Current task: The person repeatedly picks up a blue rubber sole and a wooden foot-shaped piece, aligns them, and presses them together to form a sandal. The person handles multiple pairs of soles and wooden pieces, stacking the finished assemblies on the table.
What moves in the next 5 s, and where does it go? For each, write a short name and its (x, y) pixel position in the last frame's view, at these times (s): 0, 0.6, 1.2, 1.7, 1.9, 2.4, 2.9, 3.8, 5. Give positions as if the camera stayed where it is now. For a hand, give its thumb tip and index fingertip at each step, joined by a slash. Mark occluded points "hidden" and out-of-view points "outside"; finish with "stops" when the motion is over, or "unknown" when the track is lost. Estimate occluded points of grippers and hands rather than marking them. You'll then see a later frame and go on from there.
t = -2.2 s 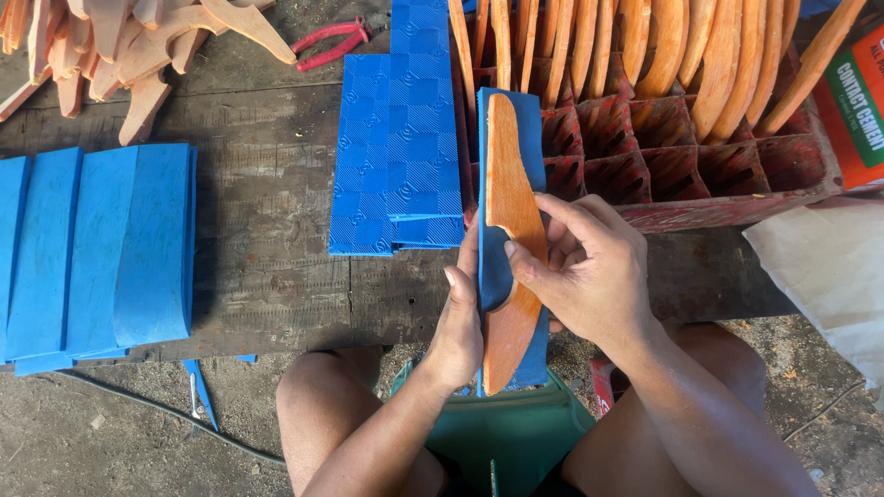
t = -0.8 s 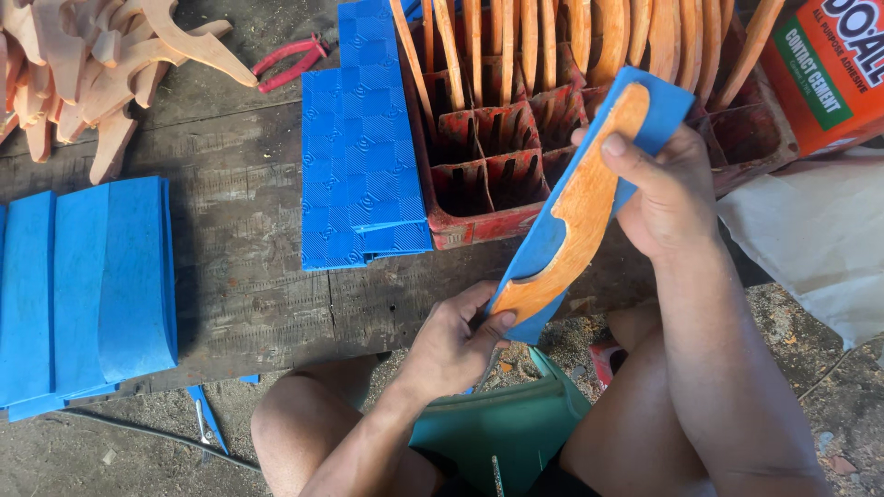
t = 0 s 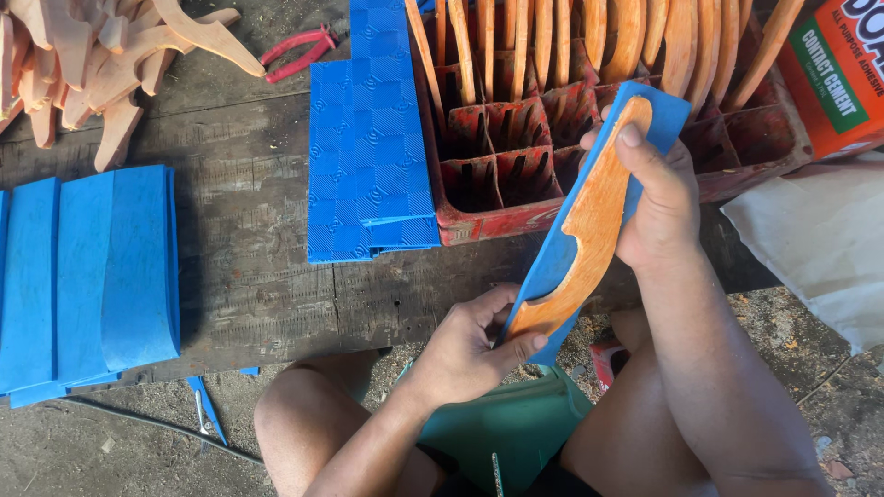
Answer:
wooden foot-shaped piece: (594, 221) (597, 214) (571, 264) (553, 272) (540, 273) (516, 272) (491, 251) (479, 127) (559, 134)
blue rubber sole sheet: (587, 228) (592, 221) (598, 269) (573, 284) (558, 287) (530, 287) (509, 263) (477, 150) (550, 147)
left hand: (543, 342)/(543, 297) (539, 318)/(542, 291) (527, 310)/(545, 310) (546, 299)/(555, 302) (529, 281)/(553, 300) (494, 271)/(536, 308) (466, 266)/(519, 261) (470, 272)/(463, 256) (503, 289)/(509, 273)
right hand: (627, 135)/(614, 118) (636, 127)/(631, 112) (708, 127)/(559, 137) (635, 153)/(541, 185) (634, 159)/(530, 180) (596, 186)/(522, 162) (590, 214)/(529, 201) (498, 239)/(485, 223) (531, 212)/(524, 173)

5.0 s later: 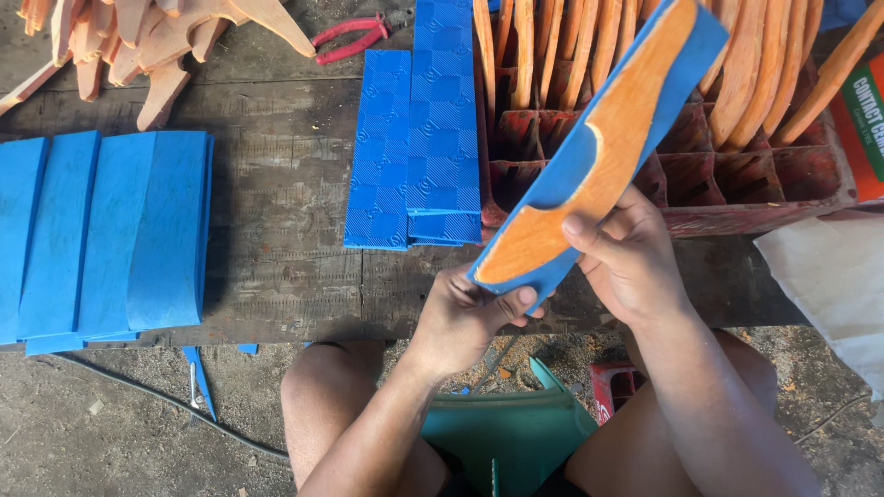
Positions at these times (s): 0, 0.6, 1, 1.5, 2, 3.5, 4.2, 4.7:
wooden foot-shaped piece: (612, 152) (605, 196) (561, 256) (539, 291) (533, 320) (514, 363) (515, 321) (562, 272)
blue rubber sole sheet: (601, 163) (606, 203) (584, 254) (563, 277) (546, 312) (535, 367) (546, 330) (548, 274)
left hand: (533, 296)/(540, 282) (527, 315)/(535, 269) (544, 319)/(549, 286) (537, 302)/(536, 292) (524, 294)/(529, 282) (524, 328)/(549, 287) (521, 316)/(533, 274) (535, 318)/(546, 288)
right hand: (574, 225)/(570, 186) (604, 217)/(595, 187) (567, 261)/(564, 232) (524, 270)/(534, 240) (528, 268)/(522, 255) (550, 328)/(533, 323) (577, 333)/(587, 294) (590, 250)/(555, 243)

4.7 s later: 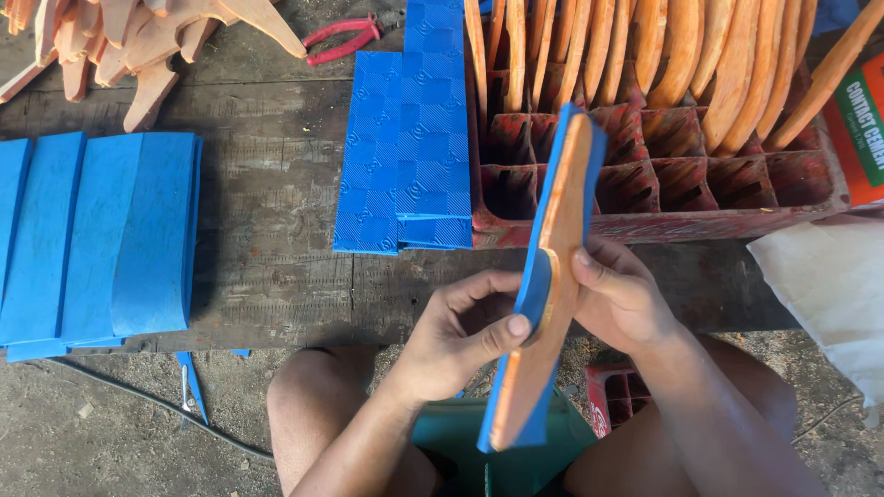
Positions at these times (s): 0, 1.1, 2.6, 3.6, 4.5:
wooden foot-shaped piece: (552, 276) (504, 280) (203, 266) (113, 210) (492, 220)
blue rubber sole sheet: (539, 279) (515, 272) (205, 277) (117, 225) (485, 233)
blue rubber sole sheet: (153, 233) (153, 233) (153, 233) (271, 150) (647, 164)
left hand: (525, 324)/(536, 293) (504, 301)/(492, 281) (142, 377)/(258, 255) (109, 227)/(157, 206) (452, 276)/(507, 229)
right hand: (581, 254)/(547, 247) (535, 281)/(504, 254) (186, 247)/(215, 245) (288, 135)/(284, 108) (669, 234)/(646, 186)

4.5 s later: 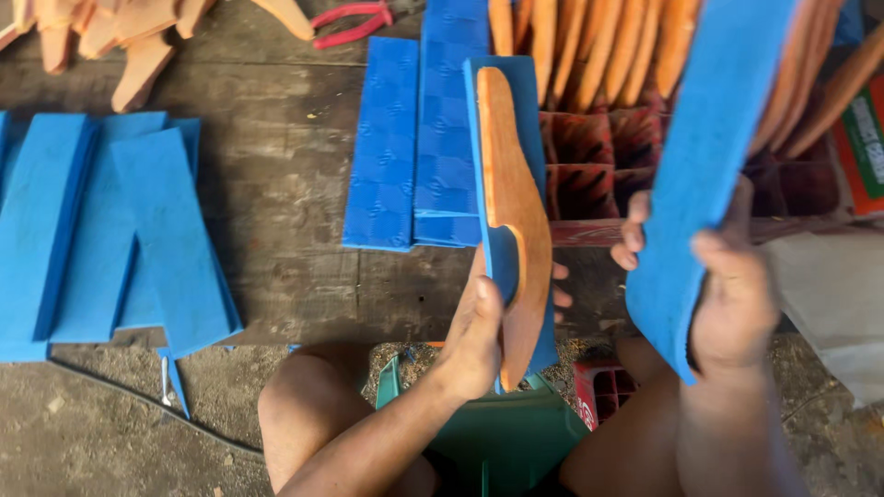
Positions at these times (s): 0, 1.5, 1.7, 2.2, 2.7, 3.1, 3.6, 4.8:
wooden foot-shaped piece: (515, 221) (530, 180) (532, 181) (533, 184) (534, 191) (531, 193) (519, 181) (613, 270)
blue rubber sole sheet: (507, 235) (520, 220) (521, 221) (524, 223) (527, 219) (523, 217) (511, 201) (607, 258)
blue rubber sole sheet: (704, 173) (606, 223) (607, 223) (603, 223) (601, 223) (599, 224) (576, 205) (767, 285)
left hand: (477, 280)/(525, 230) (524, 276)/(529, 201) (525, 275)/(526, 205) (519, 288)/(533, 205) (515, 280)/(541, 209) (510, 285)/(541, 212) (476, 255)/(514, 201) (595, 365)/(595, 263)
right hand: (705, 243)/(675, 192) (531, 273)/(603, 178) (530, 273)/(604, 179) (529, 271)/(599, 179) (529, 273)/(594, 182) (520, 271)/(590, 180) (540, 259)/(588, 189) (637, 264)/(655, 171)

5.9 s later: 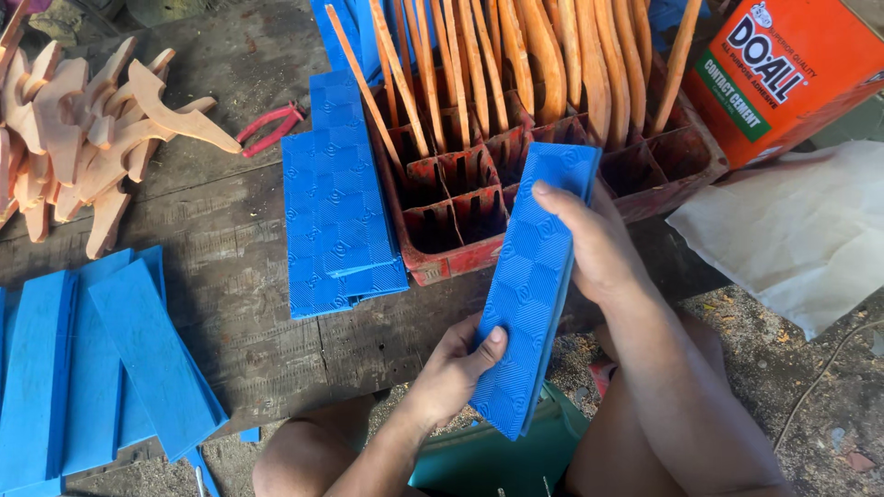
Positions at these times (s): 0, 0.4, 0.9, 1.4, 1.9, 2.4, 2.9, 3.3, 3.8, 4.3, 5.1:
wooden foot-shaped piece: (536, 300) (548, 307) (559, 312) (556, 274) (552, 235) (579, 222) (537, 260) (506, 288) (470, 321) (480, 296) (480, 325)
blue rubber sole sheet: (535, 287) (532, 290) (544, 291) (605, 311) (544, 240) (564, 235) (562, 235) (560, 236) (455, 309) (471, 279) (508, 283)
blue rubber sole sheet: (559, 301) (560, 298) (570, 299) (573, 278) (575, 257) (589, 246) (560, 213) (589, 256) (476, 307) (491, 281) (521, 312)
left hand: (503, 328)/(519, 321) (498, 327)/(526, 324) (513, 332)/(530, 316) (517, 340)/(491, 345) (497, 318)/(461, 315) (503, 361)/(497, 334) (484, 328)/(503, 331) (483, 338)/(536, 346) (418, 308)/(467, 287) (431, 321)/(443, 265) (483, 335)/(461, 298)
right hand: (547, 184)/(542, 165) (552, 193)/(534, 172) (571, 201)/(541, 169) (742, 171)/(661, 266) (711, 198)/(588, 186) (662, 159)/(624, 161) (558, 220)/(546, 195) (609, 193)/(514, 199) (489, 257)/(448, 295) (509, 246)/(459, 273) (525, 321)/(495, 284)

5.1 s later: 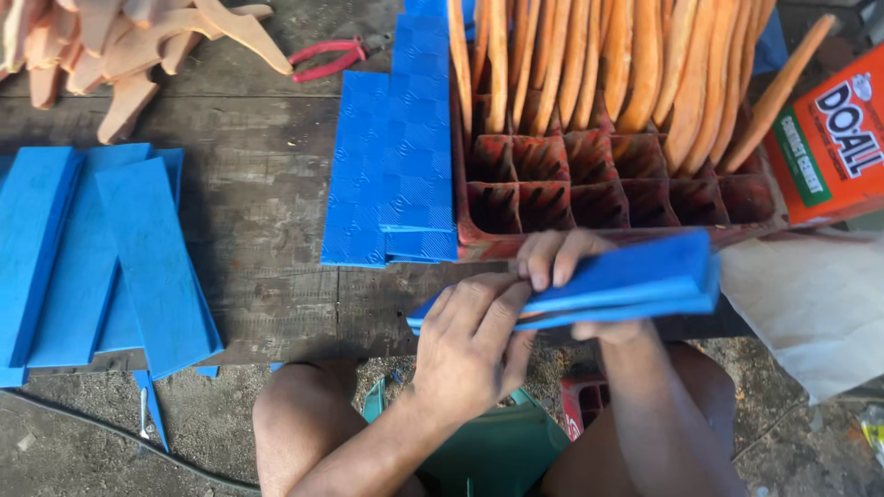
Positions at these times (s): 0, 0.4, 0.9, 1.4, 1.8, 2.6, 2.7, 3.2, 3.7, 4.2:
wooden foot-shaped piece: (539, 318) (532, 326) (523, 336) (516, 345) (608, 283) hidden hidden hidden hidden hidden
blue rubber sole sheet: (580, 283) (565, 296) (546, 298) (499, 344) (591, 282) hidden hidden hidden hidden hidden
blue rubber sole sheet: (587, 315) (574, 329) (552, 333) (518, 355) (610, 297) (390, 154) (316, 135) (347, 154) (367, 156) (361, 156)
left hand: (532, 328)/(525, 286) (502, 341)/(518, 293) (502, 328)/(512, 279) (487, 317)/(528, 295) (527, 305)/(559, 325) (336, 245)/(351, 241) (283, 216)/(305, 222) (345, 217)/(318, 196) (360, 212)/(326, 185) (237, 235)/(140, 216)
right hand: (599, 326)/(562, 281) (568, 341)/(555, 297) (610, 354)/(593, 294) (552, 321)/(523, 214) (669, 248)/(610, 166) (695, 205)/(661, 164) (679, 197)/(654, 164) (640, 200)/(622, 169) (632, 206)/(614, 175) (657, 205)/(643, 181)

